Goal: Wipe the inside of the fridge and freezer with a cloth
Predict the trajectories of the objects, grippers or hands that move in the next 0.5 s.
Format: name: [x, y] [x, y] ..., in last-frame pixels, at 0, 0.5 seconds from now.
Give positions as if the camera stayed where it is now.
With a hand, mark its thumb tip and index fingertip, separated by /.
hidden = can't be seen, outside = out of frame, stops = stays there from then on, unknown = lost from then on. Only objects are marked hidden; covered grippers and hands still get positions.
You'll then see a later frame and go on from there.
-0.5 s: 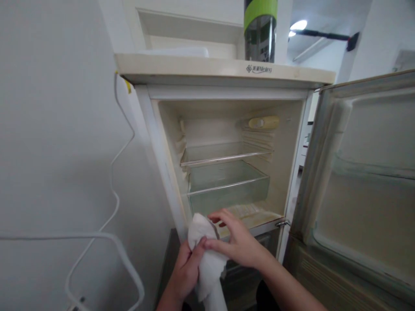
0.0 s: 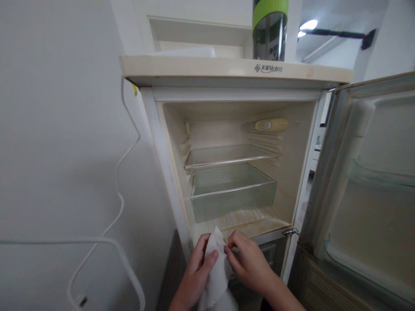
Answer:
left hand: [217, 250]/[214, 236] [215, 262]/[209, 240]

